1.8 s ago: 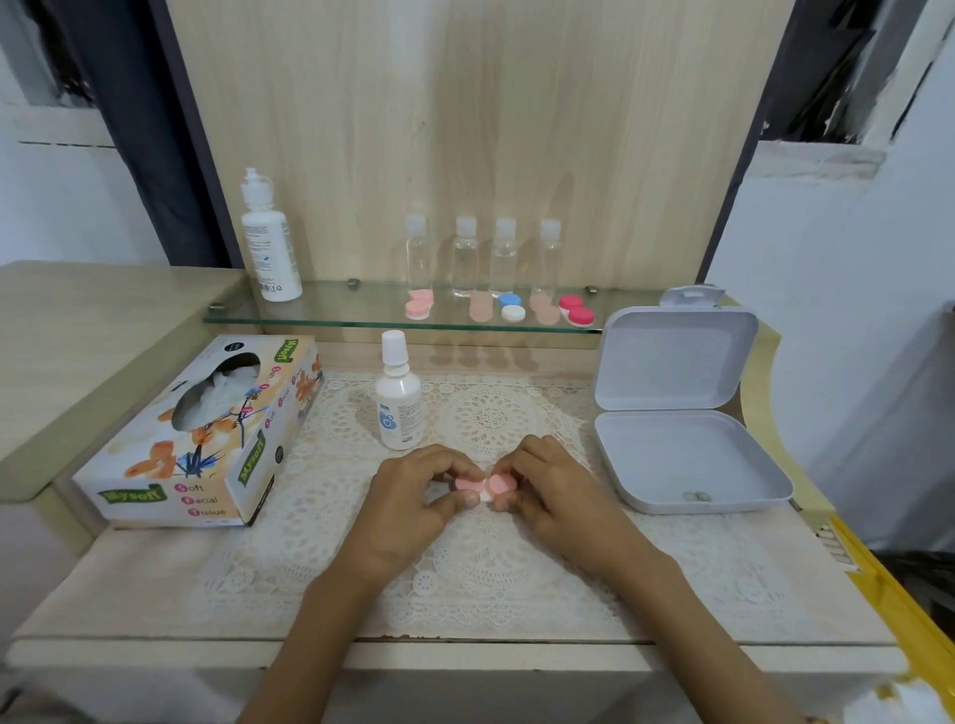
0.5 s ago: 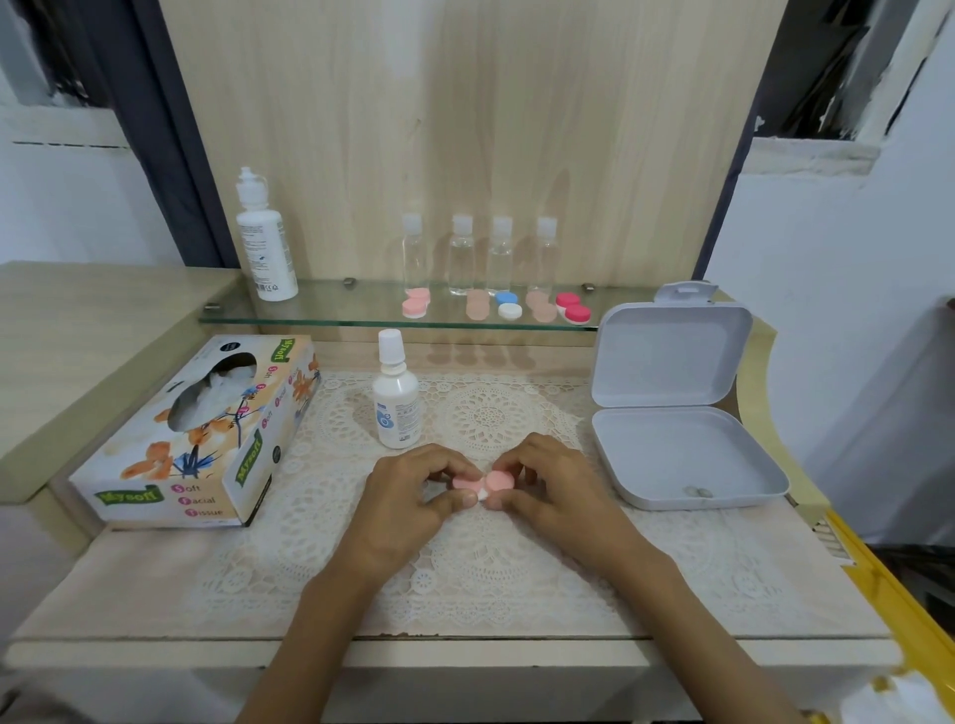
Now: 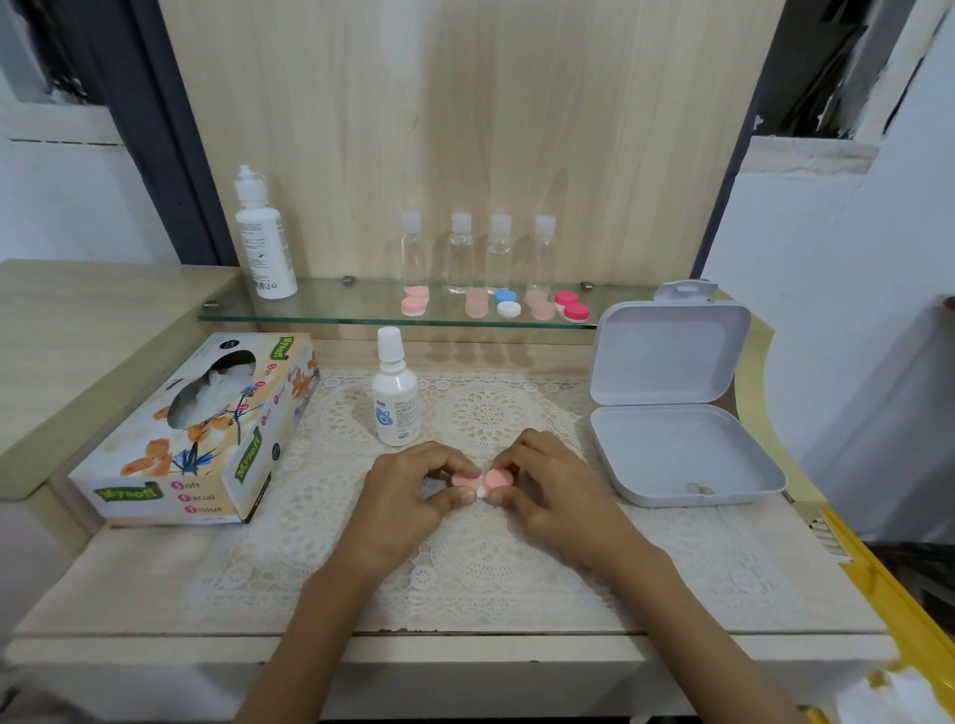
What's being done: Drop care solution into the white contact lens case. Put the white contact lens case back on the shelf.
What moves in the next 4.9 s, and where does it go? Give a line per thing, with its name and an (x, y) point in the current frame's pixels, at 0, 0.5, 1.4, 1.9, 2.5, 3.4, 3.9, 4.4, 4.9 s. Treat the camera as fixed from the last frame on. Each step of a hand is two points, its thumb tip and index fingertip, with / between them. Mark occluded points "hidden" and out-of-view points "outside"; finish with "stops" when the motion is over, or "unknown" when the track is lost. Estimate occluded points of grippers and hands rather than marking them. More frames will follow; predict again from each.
white contact lens case with pink caps: (482, 482) (482, 483) (482, 485) (480, 486) (484, 412) (442, 297) stops
transparent contact lens case: (476, 306) (476, 306) (476, 306) (476, 306) (476, 306) (473, 304) (472, 303) (478, 298) (494, 439)
peach lens case cap: (476, 296) (476, 296) (476, 296) (476, 296) (476, 296) (473, 294) (472, 294) (475, 289) (477, 432)
peach lens case cap: (476, 309) (476, 309) (476, 309) (476, 309) (476, 309) hidden hidden (482, 306) (509, 440)
left hand: (475, 494)/(480, 469) (473, 495)/(481, 470) (474, 494)/(482, 468) (433, 516)/(427, 450) (423, 520)/(424, 442) (431, 510)/(428, 444) stops
right hand: (483, 490)/(493, 473) (489, 489)/(484, 475) (492, 497)/(490, 466) (506, 501)/(491, 482) (485, 432)/(492, 416) (437, 297)/(451, 280) (461, 298)/(487, 284) (475, 291)/(489, 292) (500, 440)/(496, 416)

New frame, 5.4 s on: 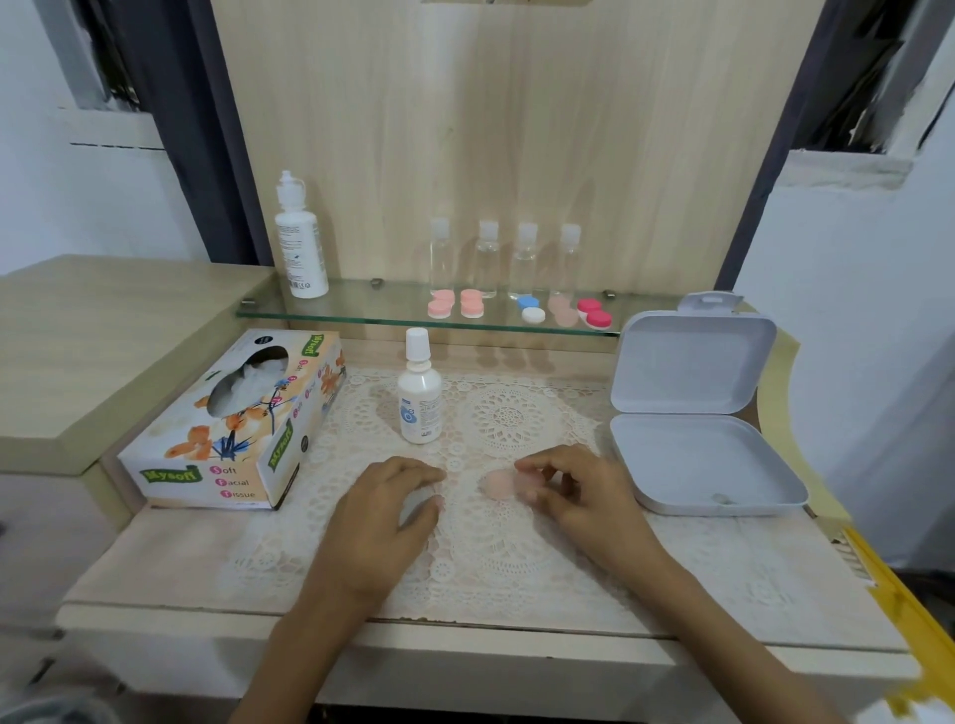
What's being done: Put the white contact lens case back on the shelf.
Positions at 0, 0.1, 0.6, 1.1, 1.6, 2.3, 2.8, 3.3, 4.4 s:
peach lens case cap: (497, 484) (496, 483) (497, 484) (498, 482) (497, 483) (495, 482) (495, 480) (465, 461) (464, 483)
left hand: (446, 494)/(447, 474) (448, 488)/(452, 463) (514, 484)/(517, 459) (526, 501)/(495, 476) (512, 496)/(511, 466) (517, 496)/(507, 463) (515, 490)/(501, 452) (471, 470)/(482, 444) (508, 492)/(497, 469)

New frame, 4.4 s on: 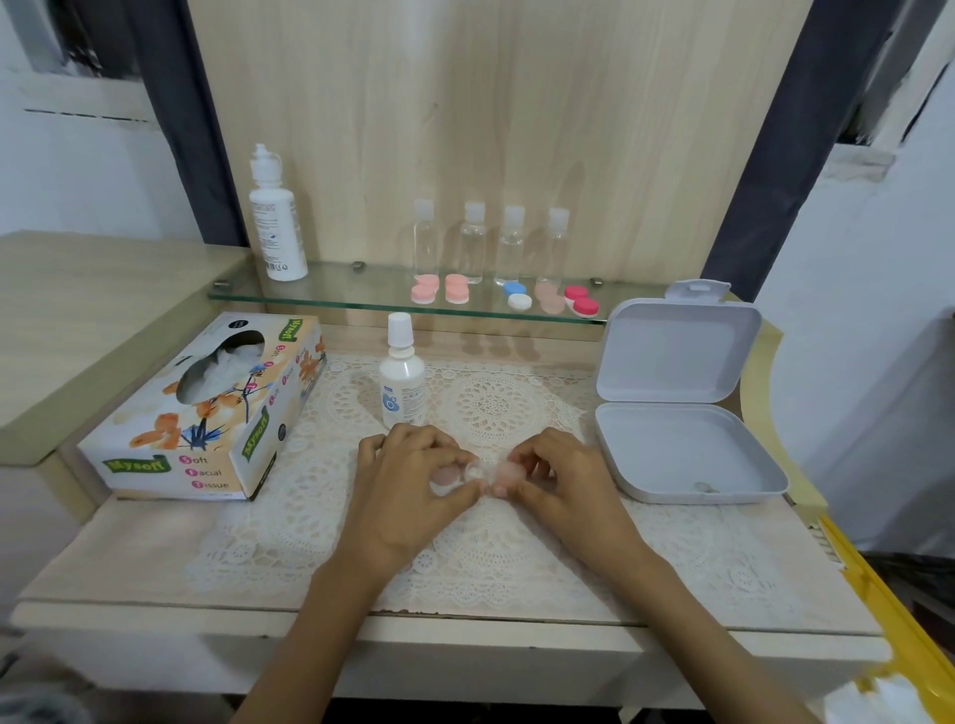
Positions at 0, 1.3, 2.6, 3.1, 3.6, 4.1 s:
transparent contact lens case: (491, 476) (489, 472) (490, 471) (494, 472) (536, 450) (658, 443)
peach lens case cap: (509, 473) (506, 471) hidden hidden (522, 450) (522, 450)
left hand: (492, 481)/(482, 458) (492, 479)/(483, 460) (490, 478)/(478, 442) (486, 475)/(454, 409) stops
right hand: (488, 484)/(508, 468) (504, 485)/(492, 450) (506, 486)/(503, 460) (505, 486)/(507, 461) (541, 461)/(546, 441) (656, 445)/(663, 429)

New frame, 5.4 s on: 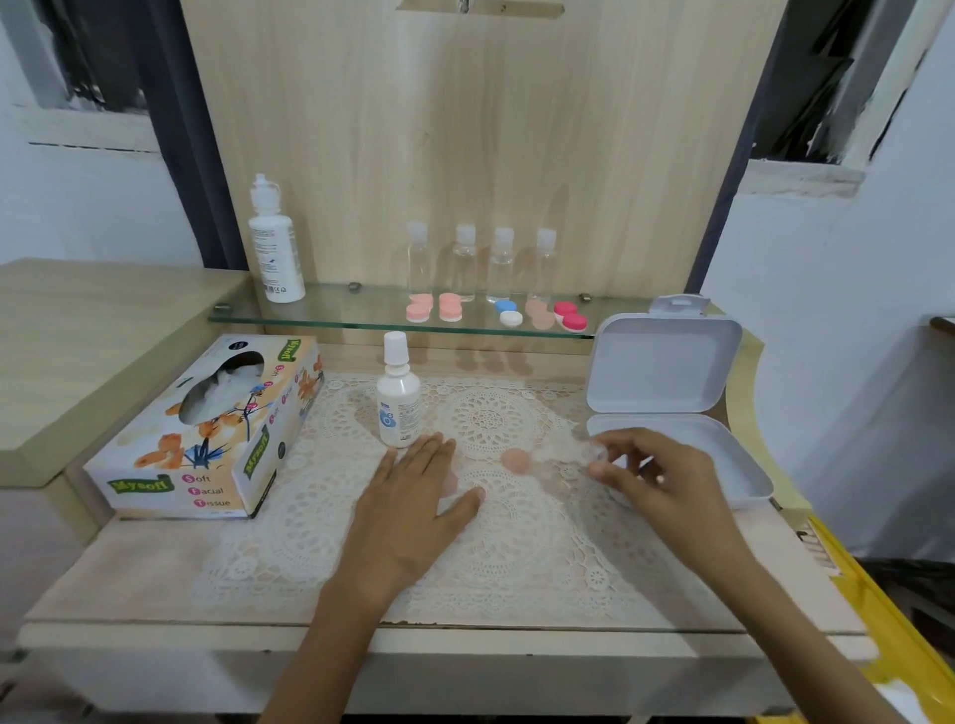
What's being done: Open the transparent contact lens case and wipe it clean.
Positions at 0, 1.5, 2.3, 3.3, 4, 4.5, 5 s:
transparent contact lens case: (579, 455) (491, 492) (491, 492) (491, 492) (497, 498) stops
white tissue: (225, 391) (215, 399) (248, 390) (450, 431) (491, 500) stops
left hand: (480, 484)/(454, 425) (232, 372)/(264, 363) (245, 367)/(256, 372) (418, 407)/(443, 398) (479, 501)/(480, 502) (478, 506)/(483, 502) (478, 494)/(480, 491)
right hand: (585, 465)/(591, 444) (522, 523)/(539, 452) (519, 517)/(539, 451) (512, 516)/(510, 460) (502, 511)/(499, 471) stops

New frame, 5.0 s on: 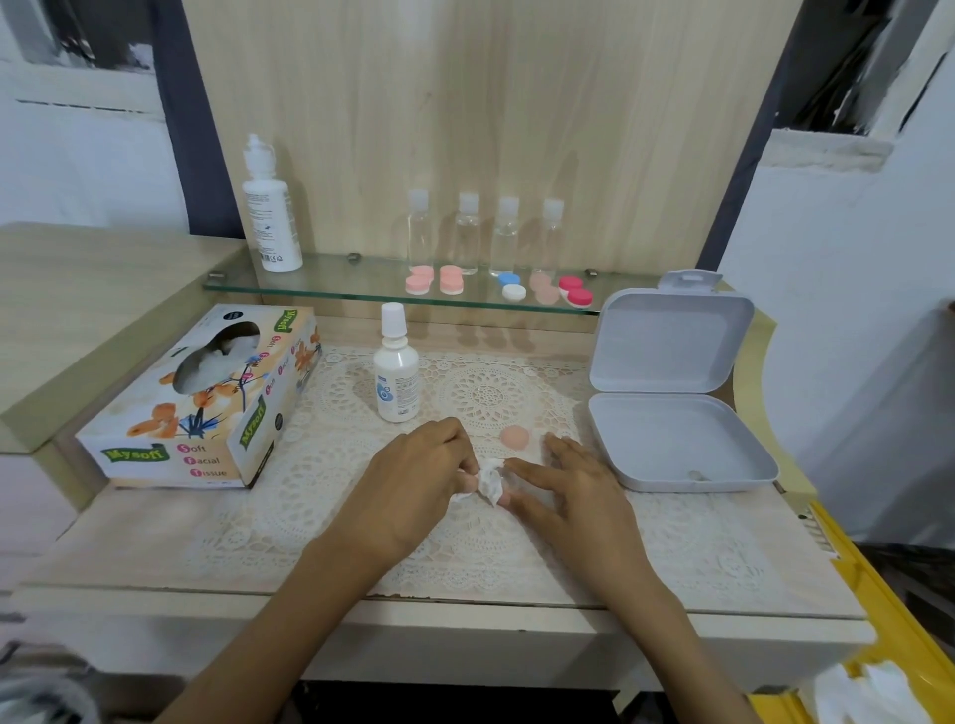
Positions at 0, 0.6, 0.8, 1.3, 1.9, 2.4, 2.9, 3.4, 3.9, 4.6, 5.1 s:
transparent contact lens case: (501, 473) (494, 475) (494, 475) (494, 475) (482, 477) (482, 473) (482, 472) (479, 472) (484, 476) (480, 469) (481, 468)
white tissue: (489, 481) (456, 442) (494, 469) (516, 512) (496, 512) (513, 507) (529, 473) (516, 495) (537, 503) (505, 488) (510, 493)
left hand: (475, 471)/(478, 467) (447, 441)/(450, 428) (488, 468)/(486, 453) (469, 480)/(474, 441) (474, 479)/(473, 455) (474, 479)/(469, 460) (474, 478)/(472, 461) (475, 484)/(469, 473) (476, 482)/(469, 469) (476, 479)/(476, 454) (475, 482)/(473, 457)
right hand: (497, 489)/(498, 454) (494, 491)/(498, 440) (505, 480)/(505, 443) (530, 472)/(529, 477) (505, 469)/(504, 475) (501, 476)/(498, 465) (516, 441)/(513, 451) (490, 456)/(484, 458) (531, 459)/(537, 482) (509, 467)/(478, 457) (507, 476)/(497, 448)

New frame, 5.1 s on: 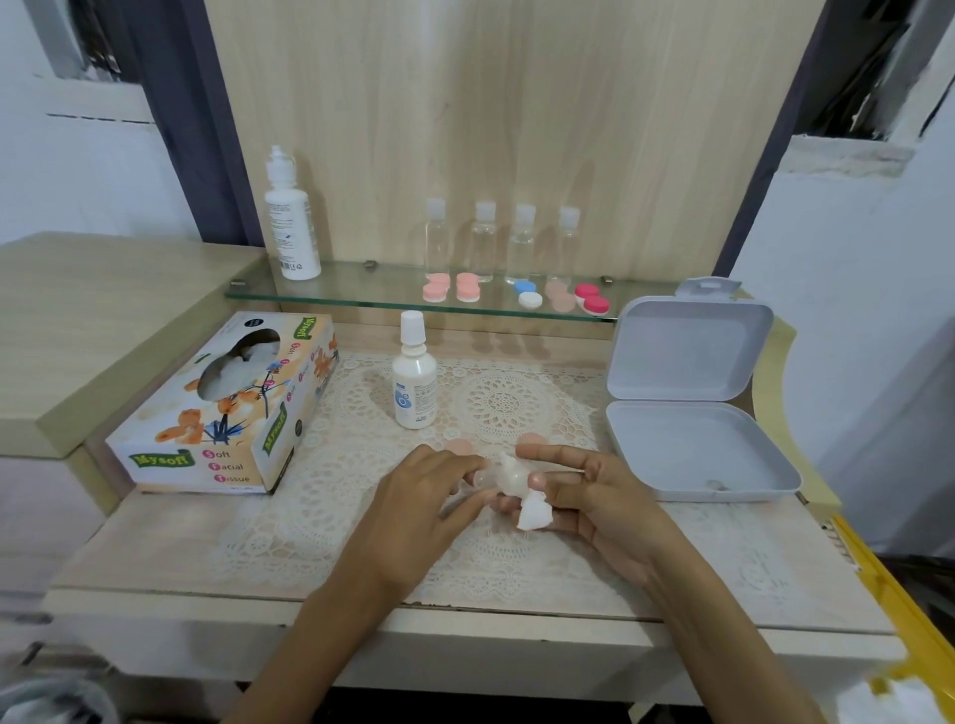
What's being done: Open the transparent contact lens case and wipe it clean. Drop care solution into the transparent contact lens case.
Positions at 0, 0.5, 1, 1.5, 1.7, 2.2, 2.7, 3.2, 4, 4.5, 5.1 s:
white tissue: (530, 502) (542, 502) (561, 492) (557, 484) (529, 473) (251, 511) outside outside outside outside hidden
left hand: (495, 490)/(492, 465) (493, 501)/(491, 474) (492, 495)/(489, 467) (466, 450)/(467, 425) (420, 430)/(430, 406) (131, 483)/(159, 454) outside outside outside (246, 432)/(268, 408) (434, 394)/(389, 351)
right hand: (526, 484)/(516, 456) (518, 491)/(537, 466) (546, 466)/(549, 458) (543, 452)/(545, 446) (512, 439)/(518, 432) (241, 481)/(260, 468) outside outside outside (354, 409)/(330, 405) (515, 412)/(497, 407)

